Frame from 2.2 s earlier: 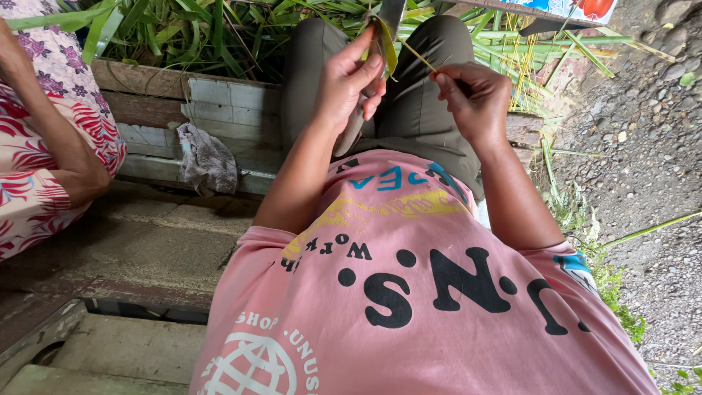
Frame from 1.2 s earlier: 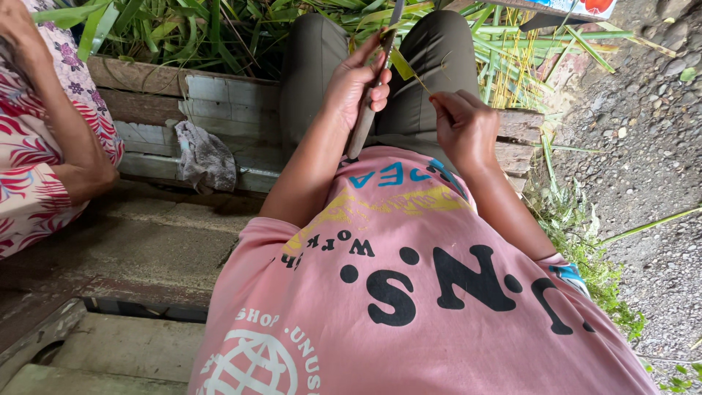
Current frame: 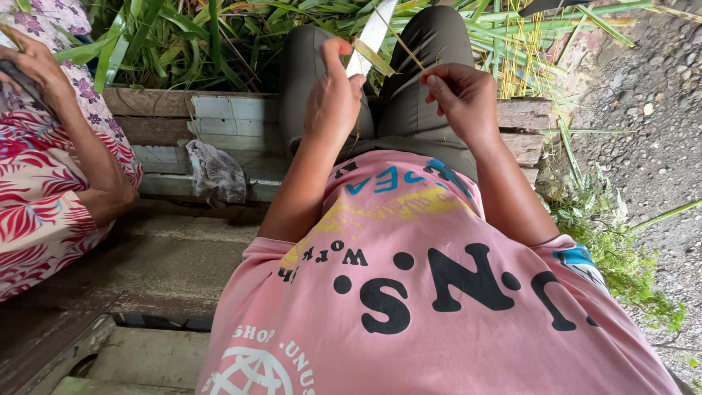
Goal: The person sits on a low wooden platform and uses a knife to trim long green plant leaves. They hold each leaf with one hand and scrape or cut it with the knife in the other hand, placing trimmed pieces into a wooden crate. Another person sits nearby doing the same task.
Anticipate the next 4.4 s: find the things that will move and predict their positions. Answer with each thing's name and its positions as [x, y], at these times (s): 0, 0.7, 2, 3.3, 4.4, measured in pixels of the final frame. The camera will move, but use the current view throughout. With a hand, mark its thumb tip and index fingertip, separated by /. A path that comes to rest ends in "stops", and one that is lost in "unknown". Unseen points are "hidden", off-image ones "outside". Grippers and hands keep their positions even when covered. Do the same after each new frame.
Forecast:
knife with wooden handle: [360, 64] [371, 76] [370, 61] [397, 37] [428, 67]
thin yellow leaf midrib: [404, 46] [366, 31] [402, 60] [419, 48] [426, 20]
left hand: [362, 78]/[346, 57] [363, 99]/[366, 58] [371, 59]/[364, 22] [404, 25]/[393, 5] [429, 73]/[434, 26]
right hand: [432, 77]/[423, 82] [387, 58]/[380, 64] [427, 84]/[419, 92] [439, 79]/[431, 80] [456, 65]/[441, 72]

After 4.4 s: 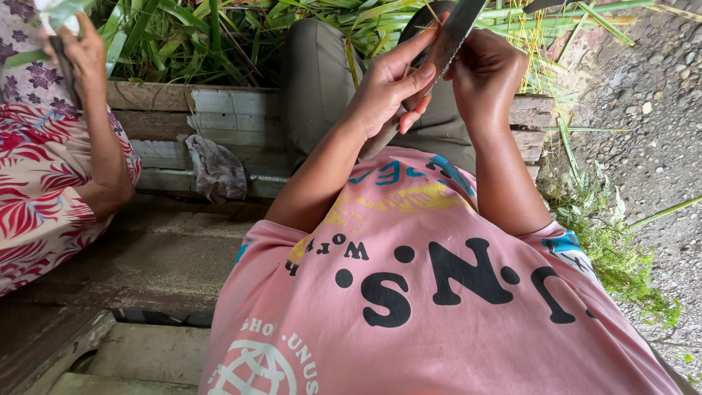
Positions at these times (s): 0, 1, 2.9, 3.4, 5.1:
knife with wooden handle: [434, 61] [392, 39] [346, 53] [372, 58] hidden
thin yellow leaf midrib: [433, 14] [420, 46] hidden hidden hidden
long green leaf with yellow midrib: hidden hidden hidden [476, 15] outside
left hand: [436, 68]/[441, 20] [398, 30]/outside [347, 66]/[345, 53] [371, 68]/[375, 59] unknown
right hand: [462, 60]/[447, 67] [444, 82]/[435, 86] unknown

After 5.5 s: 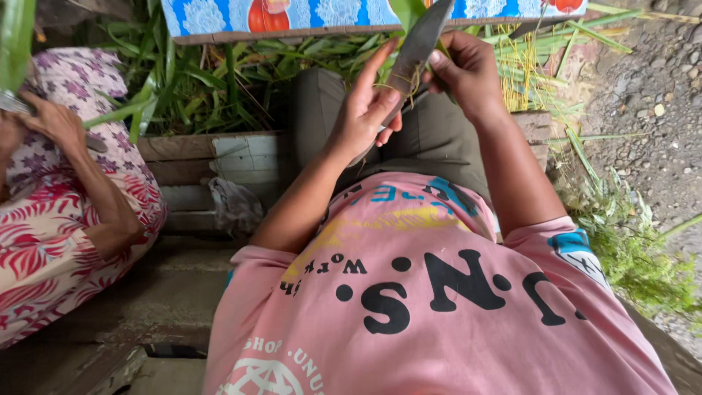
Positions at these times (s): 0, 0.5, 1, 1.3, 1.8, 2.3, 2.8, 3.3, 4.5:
knife with wooden handle: [404, 75] [415, 101] [379, 60] [359, 54] [373, 54] [325, 56] [390, 64] [359, 65] [307, 64]
long green leaf with yellow midrib: [409, 13] [405, 50] [385, 26] [375, 25] [387, 25] [407, 30] [427, 19] [419, 29] [510, 15]
left hand: [398, 92]/[391, 46] [404, 115]/[405, 76] [371, 76]/[372, 33] [353, 70]/[357, 27] [373, 64]/[368, 25] [322, 27]/[332, 27] [395, 50]/[377, 13] [359, 35]/[358, 20] [289, 42]/[287, 30]
right hand: [431, 53]/[429, 58] [425, 96]/[424, 94] [398, 47]/[397, 48] [382, 36]/[383, 45] [392, 42]/[398, 51] [456, 70]/[449, 77] [436, 37]/[434, 41] [454, 55]/[454, 60] [548, 51]/[542, 48]

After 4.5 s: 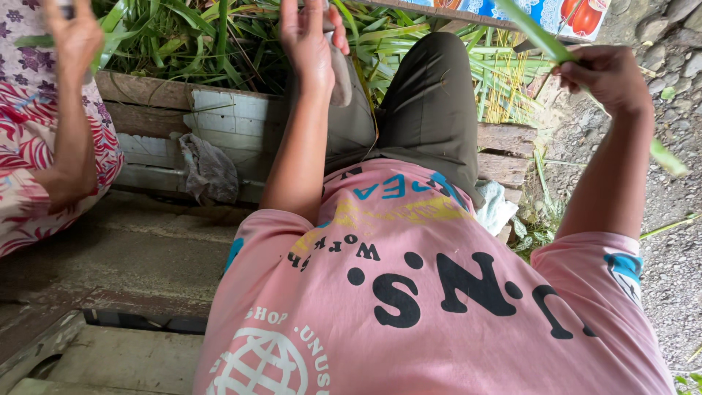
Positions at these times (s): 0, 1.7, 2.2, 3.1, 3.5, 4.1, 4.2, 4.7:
knife with wooden handle: [330, 27] hidden [423, 58] [390, 38] [366, 30] [448, 90] [449, 91] [451, 96]
long green leaf with yellow midrib: [532, 29] hidden hidden [464, 19] [456, 25] [381, 16] [377, 20] [409, 29]
left hand: outside [396, 47]/[396, 31] [431, 69]/[437, 59] [404, 27]/outside [372, 19]/outside [446, 98]/[448, 53] [449, 105]/[450, 62] [450, 108]/[454, 60]

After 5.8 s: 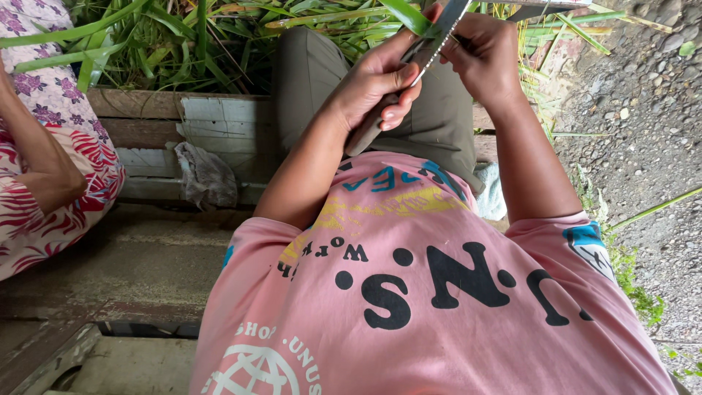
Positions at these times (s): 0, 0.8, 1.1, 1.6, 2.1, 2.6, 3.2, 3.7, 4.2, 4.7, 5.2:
knife with wooden handle: [415, 64] [408, 43] [396, 44] [395, 40] [360, 21] [389, 31] [414, 44] [373, 28] [409, 45] [363, 26] [334, 23]
long green leaf with yellow midrib: [410, 18] [419, 14] [424, 8] [432, 4] [438, 18] outside [442, 15] [433, 16] [438, 24] [430, 18] [411, 21]
left hand: [420, 69]/[434, 12] [424, 37]/[425, 40] [415, 31]/[409, 23] [408, 32]/outside outside/[366, 17] [396, 12]/outside [424, 37]/outside [378, 9]/outside [417, 35]/[409, 2] [366, 8]/outside [336, 2]/outside
right hand: [438, 36]/[441, 54] [440, 35]/[442, 61] [446, 35]/[444, 58] [445, 36]/[435, 40] [479, 62]/[472, 59] [454, 32]/[456, 32] [441, 24]/[435, 25] [456, 41]/[450, 41] [430, 24]/[425, 20] [450, 35]/[449, 34] [447, 47]/[447, 51]

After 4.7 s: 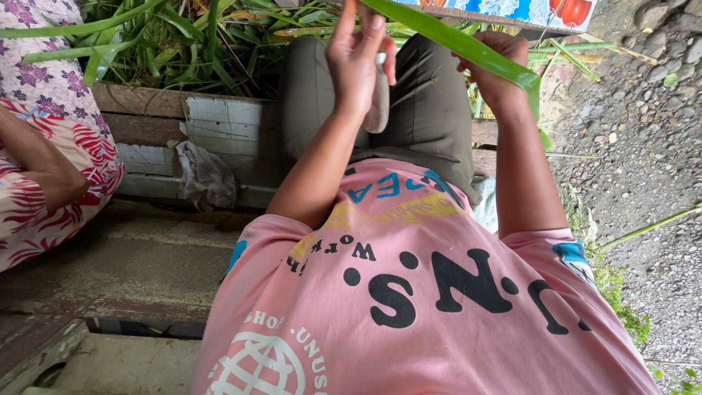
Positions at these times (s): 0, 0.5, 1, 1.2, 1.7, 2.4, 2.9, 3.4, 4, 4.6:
knife with wooden handle: [375, 38] [348, 33] [278, 32] [305, 48] [393, 76] [310, 34] [273, 32] [424, 86] [444, 95] [401, 75]
long green leaf with yellow midrib: [439, 35] [421, 36] [428, 47] [409, 46] [422, 36] [416, 36] [402, 45] [451, 59] [434, 43] [443, 56]
left hand: [380, 21]/outside [352, 14]/outside [283, 29]/outside [313, 44]/[259, 5] [405, 74]/[392, 38] [308, 22]/outside [267, 13]/outside [428, 95]/[415, 35] [448, 103]/[444, 51] [411, 67]/[404, 23]
right hand: [456, 53]/[455, 51] [453, 63]/[453, 67] [466, 66]/[465, 71] [442, 61]/[441, 72] [429, 35]/[427, 45] [476, 70]/[473, 72] [481, 106]/[486, 93] [461, 78]/[456, 74] [465, 72]/[456, 84] [473, 91]/[467, 91]

